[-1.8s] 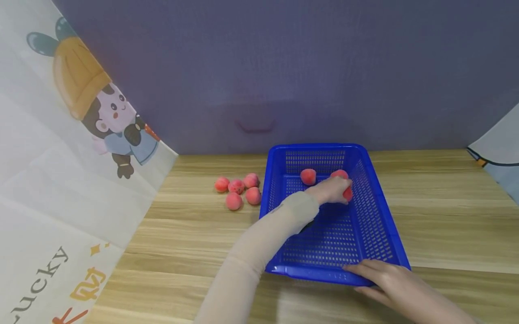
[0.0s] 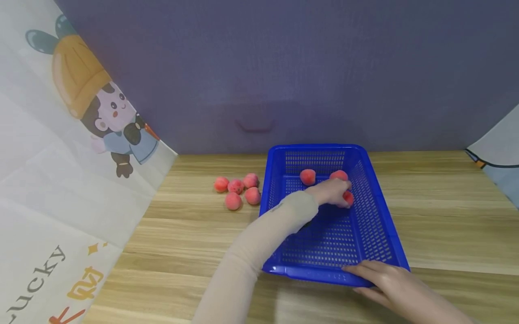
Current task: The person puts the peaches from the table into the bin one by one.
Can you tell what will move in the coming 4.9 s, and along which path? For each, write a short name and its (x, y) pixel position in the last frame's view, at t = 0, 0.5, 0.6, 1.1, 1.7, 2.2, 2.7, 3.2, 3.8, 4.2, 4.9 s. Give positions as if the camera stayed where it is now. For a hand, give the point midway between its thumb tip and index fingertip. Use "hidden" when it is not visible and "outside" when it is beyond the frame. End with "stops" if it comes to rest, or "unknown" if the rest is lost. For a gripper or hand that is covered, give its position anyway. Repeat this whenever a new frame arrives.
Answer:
left hand: (354, 200) (354, 196) (354, 195) (349, 194) (336, 191) (316, 192) (296, 183) (267, 180) (248, 190) (242, 192) (241, 197)

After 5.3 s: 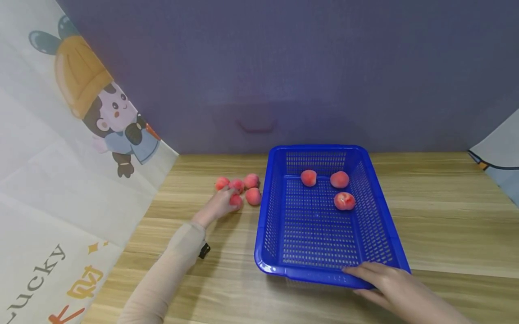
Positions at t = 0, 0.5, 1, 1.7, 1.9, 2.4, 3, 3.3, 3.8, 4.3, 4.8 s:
pink peach: (235, 202) (236, 202) (234, 197) (241, 182) (247, 176) (264, 167) (292, 162) (302, 164) (314, 170) (319, 178) (318, 188)
left hand: (242, 196) (243, 198) (241, 196) (246, 183) (253, 177) (270, 166) (298, 162) (309, 165) (320, 170) (324, 177) (323, 187)

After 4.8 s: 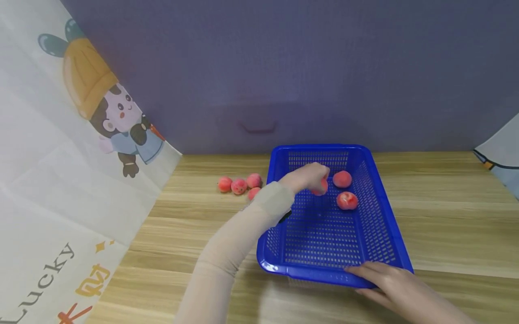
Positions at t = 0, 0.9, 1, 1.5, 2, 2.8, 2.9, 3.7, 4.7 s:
pink peach: (320, 187) (314, 196) stops
left hand: (325, 187) (322, 195) (322, 195) (322, 199) (323, 200) (326, 197) (326, 194) (324, 187) (283, 176)

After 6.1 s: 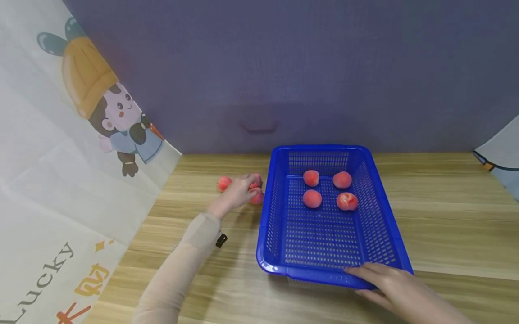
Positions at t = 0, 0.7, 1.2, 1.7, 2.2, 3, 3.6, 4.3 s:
pink peach: (256, 197) (256, 195) (257, 195) (258, 195) (254, 195) (247, 189) (248, 181) (272, 173)
left hand: (261, 188) (261, 194) (262, 193) (262, 194) (259, 195) (253, 189) (253, 182) (277, 171)

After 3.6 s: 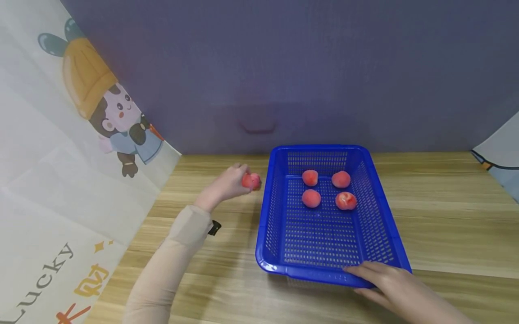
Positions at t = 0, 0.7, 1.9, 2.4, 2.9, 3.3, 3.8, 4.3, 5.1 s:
pink peach: (247, 181) (271, 173) (321, 175) (339, 185) (352, 196) (355, 206) (356, 214) (354, 219) (354, 224)
left hand: (252, 182) (276, 171) (327, 174) (346, 184) (360, 198) (364, 207) (367, 214) (365, 219) (365, 223)

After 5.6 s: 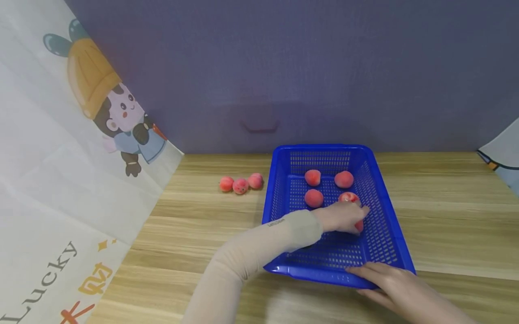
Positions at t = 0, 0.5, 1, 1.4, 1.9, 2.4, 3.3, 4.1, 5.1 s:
left hand: (369, 225) (370, 227) (372, 225) (375, 222) (373, 218) (356, 209) (307, 185) (259, 164) (234, 173)

